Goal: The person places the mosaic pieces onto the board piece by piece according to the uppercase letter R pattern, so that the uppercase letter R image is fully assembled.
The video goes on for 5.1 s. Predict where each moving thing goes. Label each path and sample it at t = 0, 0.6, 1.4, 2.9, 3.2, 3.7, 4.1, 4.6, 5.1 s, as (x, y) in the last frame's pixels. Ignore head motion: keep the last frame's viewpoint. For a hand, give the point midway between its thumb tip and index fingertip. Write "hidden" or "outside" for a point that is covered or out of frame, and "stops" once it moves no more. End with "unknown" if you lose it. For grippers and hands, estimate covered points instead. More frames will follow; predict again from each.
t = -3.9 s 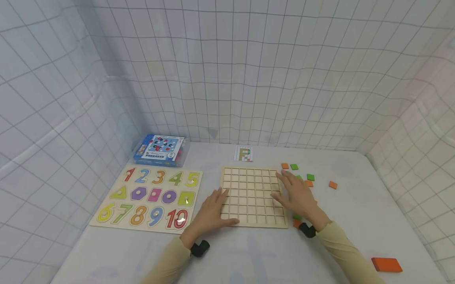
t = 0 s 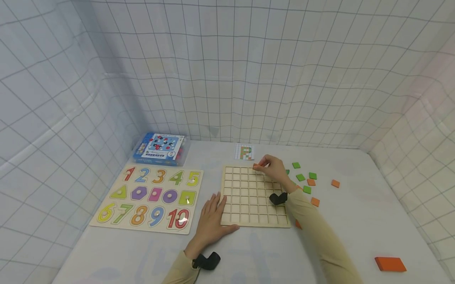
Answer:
orange square mosaic tile: (257, 166) (244, 175) stops
right hand: (251, 168) (238, 175) (238, 177) (268, 162) (278, 158) (284, 159) (286, 161) (286, 164) (289, 165)

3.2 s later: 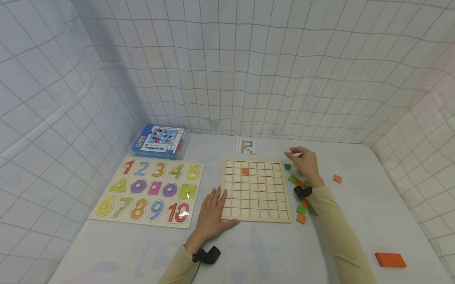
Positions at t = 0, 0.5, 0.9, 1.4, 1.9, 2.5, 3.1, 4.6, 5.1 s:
green square mosaic tile: hidden hidden hidden (296, 159) (297, 159) (296, 159) (295, 161) (245, 178) (245, 178)
right hand: (280, 152) (286, 153) (287, 155) (288, 159) (290, 159) (290, 160) (289, 162) (240, 177) (239, 177)

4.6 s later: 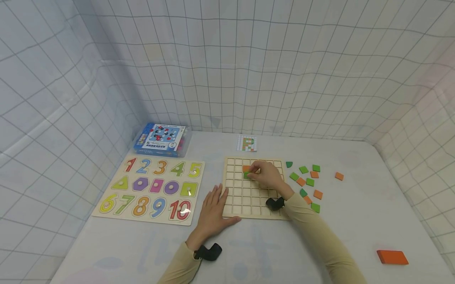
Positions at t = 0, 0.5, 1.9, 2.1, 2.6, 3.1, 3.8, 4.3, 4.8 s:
right hand: (241, 174) (240, 174) (247, 171) (254, 167) (276, 163) (290, 169) (292, 178) (292, 181) (292, 182)

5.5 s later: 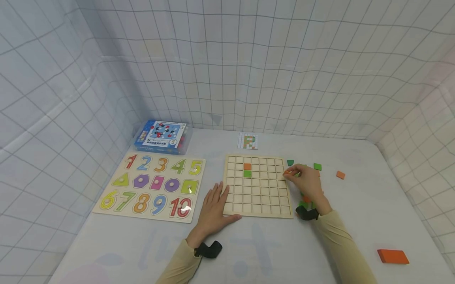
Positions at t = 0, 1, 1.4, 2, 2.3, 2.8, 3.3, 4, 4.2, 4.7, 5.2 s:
orange square mosaic tile: (288, 174) (250, 180) stops
right hand: (278, 174) (241, 180) (239, 180) (240, 180) (240, 181) (240, 182) (255, 171) (281, 163) (285, 165) (288, 171) (288, 174)

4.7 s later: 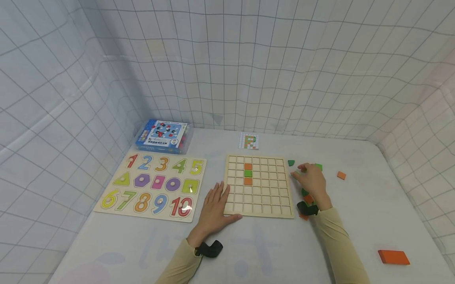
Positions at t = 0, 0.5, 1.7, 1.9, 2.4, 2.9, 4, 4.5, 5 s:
green square mosaic tile: (296, 174) (295, 174) (277, 174) (264, 179) (251, 187) (248, 189) stops
right hand: (289, 171) (289, 175) (270, 176) (259, 180) (244, 187) (241, 189) (243, 190) (249, 185) (276, 167)

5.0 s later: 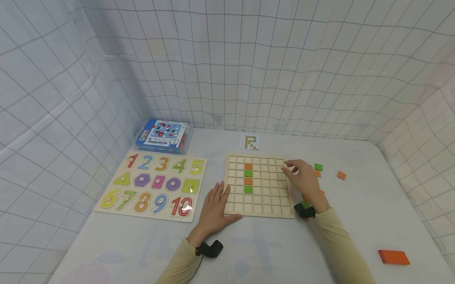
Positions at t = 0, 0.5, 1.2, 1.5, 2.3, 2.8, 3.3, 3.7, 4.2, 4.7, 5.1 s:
orange square mosaic tile: (318, 174) (318, 174) (318, 174) (317, 172) (316, 172) (314, 172) (306, 170) (284, 173) (260, 185) (251, 195) (249, 197)
right hand: (276, 167) (298, 159) (310, 166) (310, 171) (310, 175) (308, 173) (299, 170) (277, 173) (252, 187) (242, 197) (241, 198)

